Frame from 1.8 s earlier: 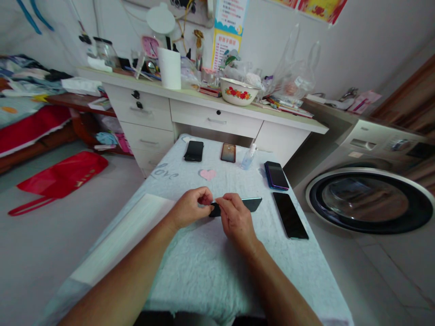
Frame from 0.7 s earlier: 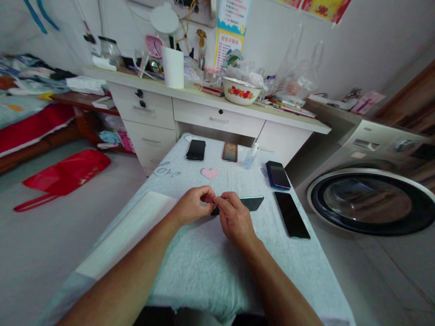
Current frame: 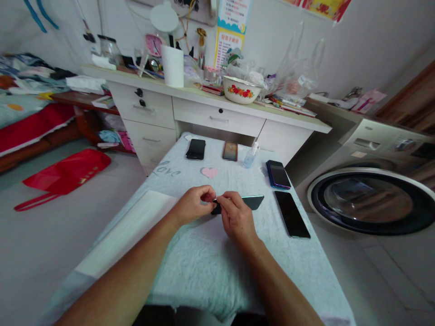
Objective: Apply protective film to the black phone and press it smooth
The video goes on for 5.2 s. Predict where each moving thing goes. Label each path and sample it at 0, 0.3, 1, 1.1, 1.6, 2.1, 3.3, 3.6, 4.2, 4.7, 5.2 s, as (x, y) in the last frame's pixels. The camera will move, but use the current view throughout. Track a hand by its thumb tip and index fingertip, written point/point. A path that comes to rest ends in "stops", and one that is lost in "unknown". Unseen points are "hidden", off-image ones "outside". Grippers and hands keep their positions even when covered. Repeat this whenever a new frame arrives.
right hand: (225, 206)/(213, 199) (224, 206)/(213, 199) (225, 205)/(214, 199) (223, 206)/(212, 200) (230, 205)/(221, 199) (233, 203)/(224, 199) (231, 203)/(224, 199) (229, 205)/(221, 201) (223, 208)/(212, 201) (238, 204)/(229, 199) (244, 198)/(236, 196)

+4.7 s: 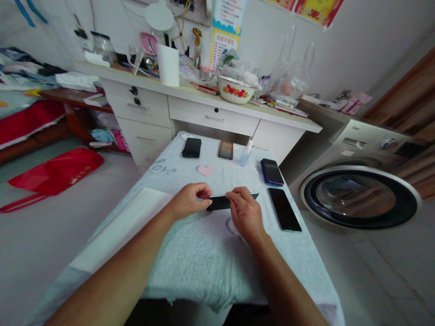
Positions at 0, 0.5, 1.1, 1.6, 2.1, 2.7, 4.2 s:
right hand: (232, 200)/(224, 195) (238, 194)/(231, 192) (232, 192)/(224, 188) (221, 197)/(210, 192) (224, 197)/(215, 191) (216, 201)/(205, 193) (216, 201)/(204, 193)

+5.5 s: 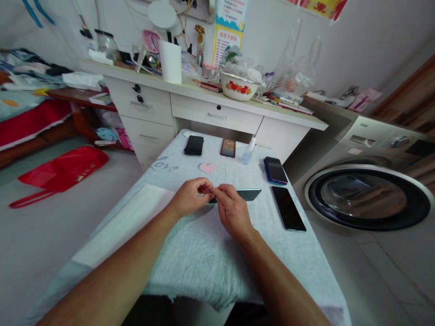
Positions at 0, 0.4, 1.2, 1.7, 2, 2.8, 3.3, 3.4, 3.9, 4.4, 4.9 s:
right hand: (219, 198)/(208, 189) (223, 197)/(212, 189) (231, 194)/(222, 189) (230, 194)/(220, 188) (229, 194)/(220, 188) (229, 195)/(220, 189) (230, 194)/(221, 188) (231, 194)/(221, 188) (235, 193)/(226, 188) stops

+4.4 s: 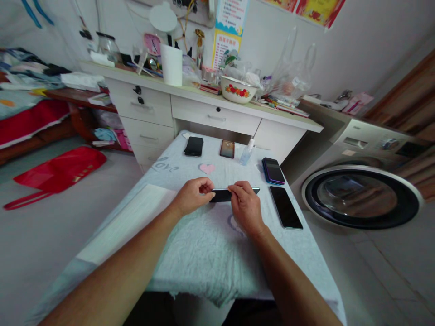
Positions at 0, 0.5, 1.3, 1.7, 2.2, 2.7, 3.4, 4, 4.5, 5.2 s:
right hand: (234, 193)/(226, 188) (234, 192)/(226, 187) (246, 188)/(240, 185) (250, 187)/(243, 184) (253, 186)/(247, 183) (256, 184)/(250, 182) (256, 183)/(252, 181) (254, 181)/(251, 179) (255, 182)/(249, 181) (250, 184)/(243, 182)

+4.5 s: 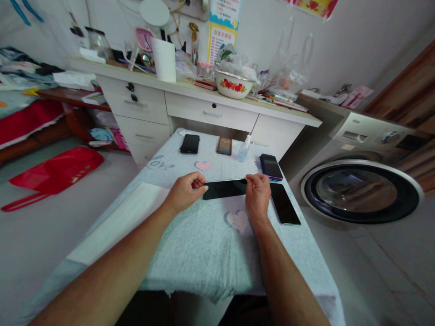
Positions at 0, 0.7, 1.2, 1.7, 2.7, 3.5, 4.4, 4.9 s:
right hand: (251, 179)/(245, 177) (246, 181)/(239, 179) (247, 178)/(241, 184) (242, 180)/(236, 180) (239, 181)/(234, 180) (241, 181)/(235, 180) (234, 184)/(227, 182) (234, 184)/(227, 182)

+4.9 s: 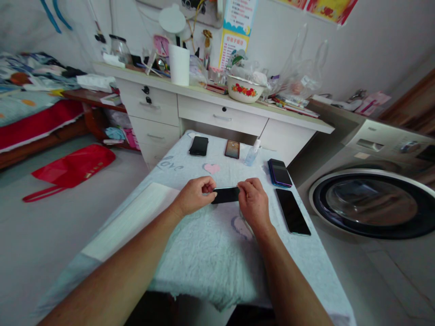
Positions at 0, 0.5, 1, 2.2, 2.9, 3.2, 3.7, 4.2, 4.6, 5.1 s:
right hand: (243, 189)/(236, 186) (243, 188)/(236, 186) (245, 187)/(238, 185) (240, 189)/(232, 186) (242, 187)/(236, 185) (241, 188)/(233, 186) (247, 187)/(241, 185) (255, 185)/(249, 184) (261, 184)/(255, 183) (248, 187)/(242, 184)

